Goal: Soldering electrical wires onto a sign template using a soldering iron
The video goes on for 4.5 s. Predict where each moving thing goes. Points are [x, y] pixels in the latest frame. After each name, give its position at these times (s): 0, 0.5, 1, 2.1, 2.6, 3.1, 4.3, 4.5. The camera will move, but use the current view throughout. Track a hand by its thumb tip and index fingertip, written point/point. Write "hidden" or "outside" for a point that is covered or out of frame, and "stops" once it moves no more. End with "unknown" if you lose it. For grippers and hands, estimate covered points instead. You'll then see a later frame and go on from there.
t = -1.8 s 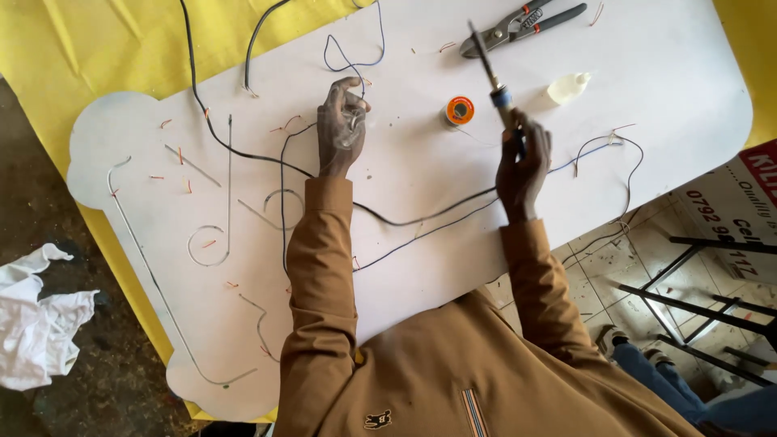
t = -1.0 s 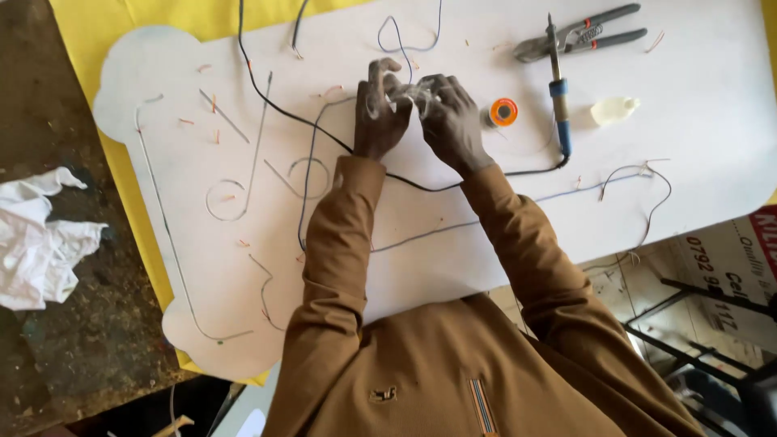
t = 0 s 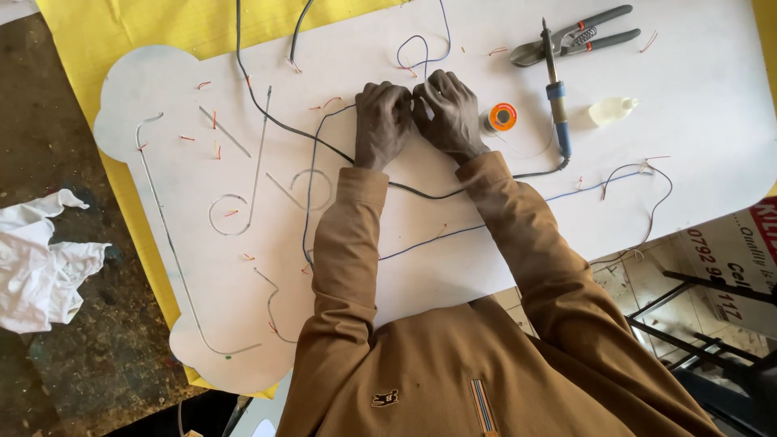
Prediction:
looped thin blue wire: [426, 61] [439, 65] [442, 63] [414, 61] [414, 58] [440, 47] [446, 38] [428, 39]
left hand: [409, 99]/[405, 109] [400, 111]/[407, 107] [412, 102]/[408, 104] [397, 88]/[398, 91] [400, 95]/[405, 94] [409, 83]/[418, 81] [410, 80]/[408, 64] [410, 80]/[408, 66]
right hand: [419, 98]/[422, 99] [416, 99]/[421, 99] [418, 95]/[421, 100] [424, 84]/[427, 75] [422, 77]/[421, 77] [424, 85]/[422, 88] [430, 69]/[426, 75] [424, 65]/[425, 73]

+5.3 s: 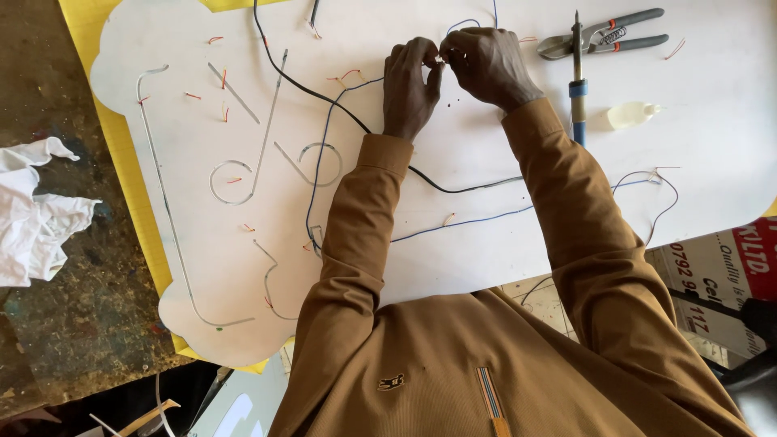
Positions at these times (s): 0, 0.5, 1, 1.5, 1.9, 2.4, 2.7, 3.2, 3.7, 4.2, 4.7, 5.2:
looped thin blue wire: [467, 21] [495, 17] [448, 29] [457, 29] [457, 30] [454, 29] [459, 29] [459, 12] [465, 15] [472, 30] [495, 21] [455, 31]
right hand: [451, 44]/[448, 56] [452, 50]/[446, 52] [465, 27]/[461, 27] [440, 57]/[437, 51] [443, 57]/[441, 63] [443, 58]/[436, 64] [446, 61]/[440, 57] [459, 47]/[449, 32] [450, 56]/[451, 41] [447, 57]/[442, 53] [449, 48]/[448, 55] [454, 59]/[455, 27]

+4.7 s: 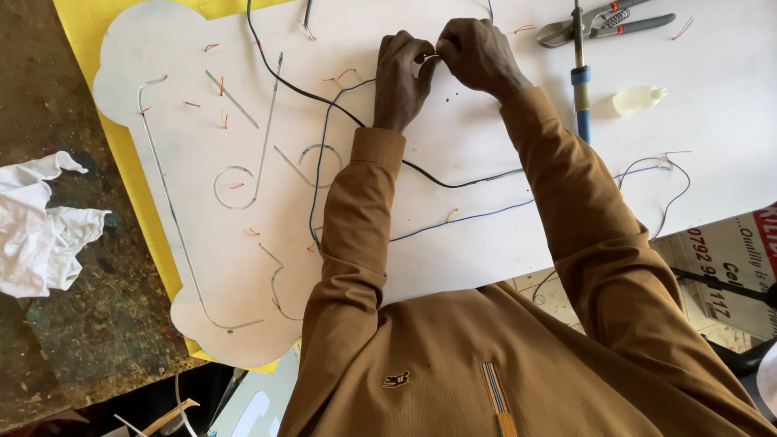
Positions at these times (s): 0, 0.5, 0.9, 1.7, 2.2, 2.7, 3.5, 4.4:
looped thin blue wire: [488, 15] [447, 27] [471, 24] [493, 13] [493, 8] [457, 14] [454, 14] [453, 24]
right hand: [443, 44]/[443, 51] [448, 56]/[447, 23] [448, 47]/[439, 50] [449, 50]/[443, 51] [453, 52]/[445, 69] [443, 61]/[442, 46] [441, 43]/[443, 47] [457, 58]/[454, 54]

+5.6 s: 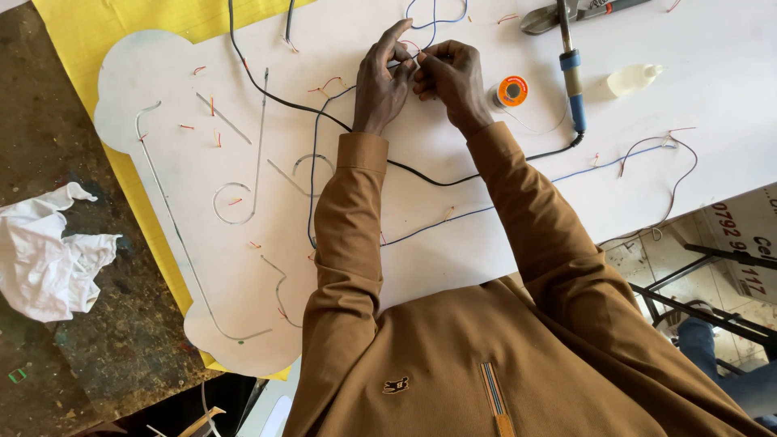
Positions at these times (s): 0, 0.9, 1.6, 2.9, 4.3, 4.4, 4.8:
looped thin blue wire: [433, 22] [431, 11] [427, 14] [443, 4] [438, 4] [439, 3] [429, 38]
left hand: [405, 66]/[411, 20] [409, 63]/[410, 40] [419, 53]/[414, 57] [410, 52]/[409, 45] [412, 58]/[419, 58] [418, 59]/[423, 55] [415, 59]/[421, 62]
right hand: [418, 53]/[421, 61] [424, 48]/[423, 50] [436, 51]/[430, 21] [430, 48]/[421, 48] [432, 51]/[430, 55] [429, 48]/[431, 53] [438, 38]/[429, 39]

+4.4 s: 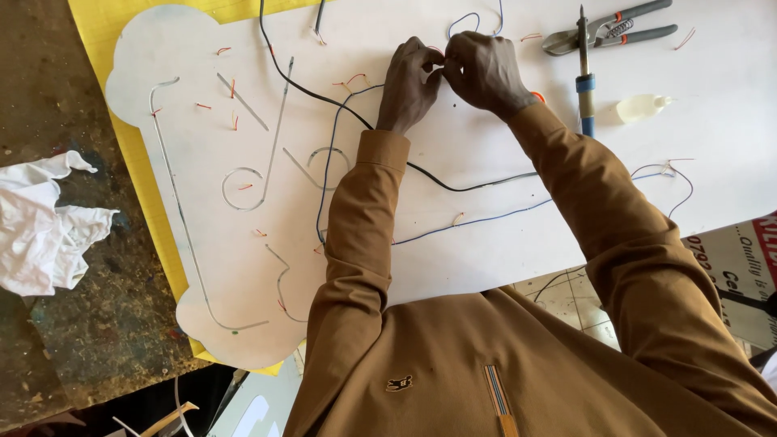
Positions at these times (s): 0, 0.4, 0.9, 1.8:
looped thin blue wire: [467, 17] [454, 49] [457, 36] [475, 30]
right hand: [452, 59]/[453, 63] [463, 50]/[454, 50] [461, 56]/[468, 37] [461, 66]/[475, 56]

